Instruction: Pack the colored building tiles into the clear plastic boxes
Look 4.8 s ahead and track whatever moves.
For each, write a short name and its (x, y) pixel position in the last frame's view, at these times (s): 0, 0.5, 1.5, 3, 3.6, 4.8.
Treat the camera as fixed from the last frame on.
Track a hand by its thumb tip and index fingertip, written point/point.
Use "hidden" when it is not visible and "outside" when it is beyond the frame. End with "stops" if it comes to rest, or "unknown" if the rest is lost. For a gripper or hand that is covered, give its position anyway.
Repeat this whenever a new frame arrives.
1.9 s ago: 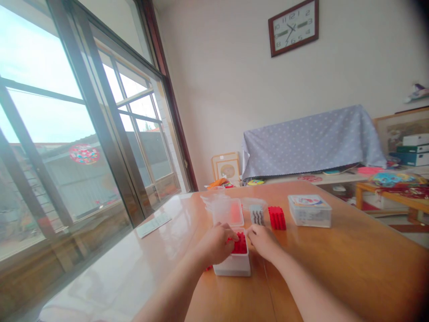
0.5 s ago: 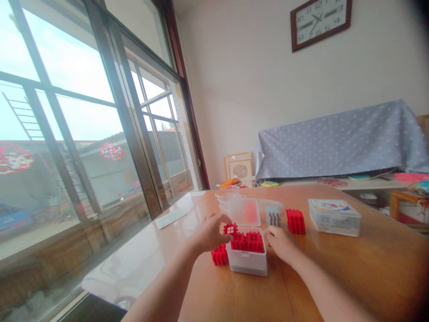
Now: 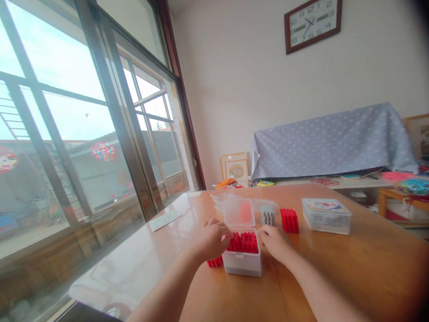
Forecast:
red lattice tile: (213, 251) (213, 251) (231, 232) (231, 238) hidden hidden
left hand: (225, 241)/(233, 242) (213, 237)/(220, 234) (228, 240)/(230, 229) (207, 244)/(211, 237) (213, 276)/(208, 241) (211, 301)/(209, 265)
right hand: (260, 230)/(261, 240) (260, 230)/(262, 240) (260, 231)/(260, 240) (261, 227)/(264, 237) (264, 221)/(264, 225) (213, 284)/(215, 280)

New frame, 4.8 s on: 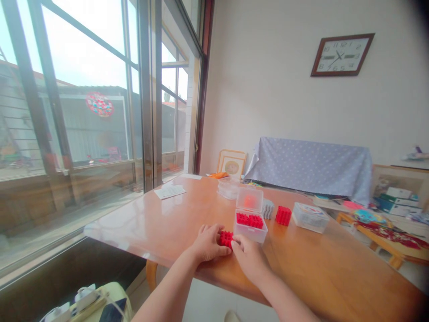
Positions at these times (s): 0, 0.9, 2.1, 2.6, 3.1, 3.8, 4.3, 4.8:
red lattice tile: (226, 235) (228, 235) (245, 217) (243, 219) (242, 218) (242, 218) (241, 217) hidden
right hand: (235, 241)/(232, 241) (230, 239)/(232, 234) (253, 219)/(251, 215) (251, 225)/(247, 222) (247, 223)/(248, 229) (247, 224)/(247, 228) (246, 220)/(243, 220) (232, 237)/(233, 234)

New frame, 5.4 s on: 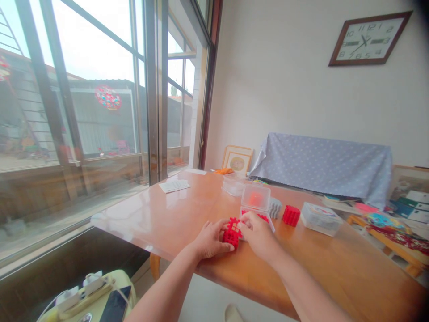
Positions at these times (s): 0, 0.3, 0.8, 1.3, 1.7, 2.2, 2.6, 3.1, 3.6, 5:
red lattice tile: (234, 225) (252, 210) (249, 216) (248, 217) (248, 216) hidden hidden hidden hidden hidden
red lattice tile: (231, 237) (231, 237) (231, 237) (231, 237) (231, 237) (231, 237) (232, 234) (233, 235) (254, 215) (248, 215)
left hand: (234, 251)/(231, 223) (232, 250)/(232, 233) (233, 249)/(232, 234) (233, 249)/(232, 235) (232, 250)/(230, 231) (231, 249)/(232, 230) (231, 249)/(232, 232) (231, 251)/(230, 234) (230, 251)/(229, 233) (229, 248)/(230, 230)
right hand: (241, 224)/(241, 224) (260, 211)/(257, 208) (257, 218)/(252, 215) (258, 222)/(252, 224) (258, 219)/(251, 218) (239, 235)/(237, 235) (237, 237)/(237, 235) (239, 235)/(238, 231) (262, 214)/(255, 210) (255, 216)/(249, 218)

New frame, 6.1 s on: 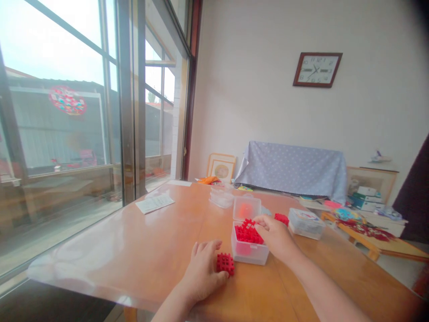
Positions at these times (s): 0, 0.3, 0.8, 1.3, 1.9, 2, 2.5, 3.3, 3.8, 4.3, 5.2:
red lattice tile: (249, 226) (245, 234) (243, 234) (245, 234) (244, 234) (243, 234) (247, 234) hidden hidden hidden hidden
red lattice tile: (225, 261) (225, 261) (225, 261) (225, 261) (225, 261) (225, 261) (225, 261) (228, 262) (234, 257) (256, 242) (261, 235)
left hand: (223, 276)/(223, 246) (222, 275)/(223, 250) (224, 272)/(224, 251) (224, 272)/(223, 252) (223, 273)/(224, 253) (223, 273)/(224, 253) (223, 273)/(223, 254) (222, 271)/(226, 247) (226, 273)/(229, 245) (228, 273)/(229, 250) (226, 275)/(228, 267)
right hand: (258, 226)/(253, 223) (254, 234)/(248, 231) (251, 236)/(244, 237) (255, 230)/(253, 236) (255, 233)/(253, 241) (254, 233)/(252, 242) (260, 232)/(261, 243) (251, 256)/(246, 263) (245, 263)/(241, 248) (264, 244)/(260, 239) (270, 235)/(266, 232)

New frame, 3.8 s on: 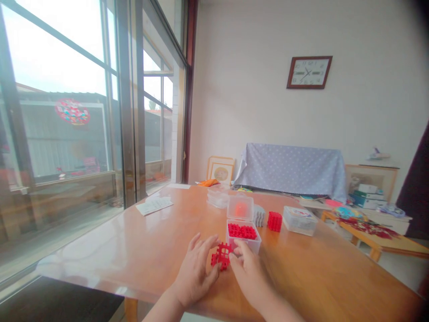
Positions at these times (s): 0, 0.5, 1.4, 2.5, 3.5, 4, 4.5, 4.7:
red lattice tile: (225, 251) (246, 237) (252, 231) (249, 230) (249, 230) hidden hidden hidden
red lattice tile: (217, 262) (217, 262) (220, 259) (219, 259) (219, 256) (235, 246) (239, 229) (239, 229)
left hand: (216, 265)/(218, 239) (219, 266)/(221, 245) (218, 268)/(219, 261) (217, 268)/(218, 262) (219, 266)/(220, 253) (233, 258)/(238, 238) (236, 230)/(239, 225) (237, 226)/(240, 229)
right hand: (234, 255)/(231, 243) (252, 238)/(249, 234) (259, 230)/(256, 228) (259, 241)/(266, 250) (259, 248)/(256, 242) (250, 235)/(244, 237) (262, 225)/(258, 225) (262, 228)/(258, 228)

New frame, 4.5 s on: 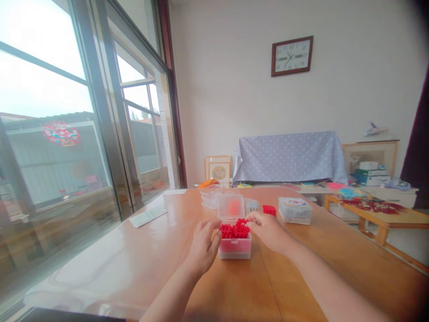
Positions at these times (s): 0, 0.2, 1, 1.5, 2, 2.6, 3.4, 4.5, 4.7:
left hand: (219, 233)/(224, 227) (222, 229)/(226, 231) (226, 233)/(224, 242) (225, 231)/(226, 236) (216, 214)/(217, 216) (218, 224)/(220, 226) (222, 231)/(223, 235) (245, 219)/(240, 232) (251, 221)/(243, 236)
right hand: (248, 224)/(245, 224) (249, 226)/(245, 227) (248, 233)/(244, 234) (249, 218)/(246, 221) (251, 214)/(251, 219) (248, 216)/(246, 221) (251, 214)/(250, 218) (252, 213)/(253, 202) (252, 212)/(252, 203)

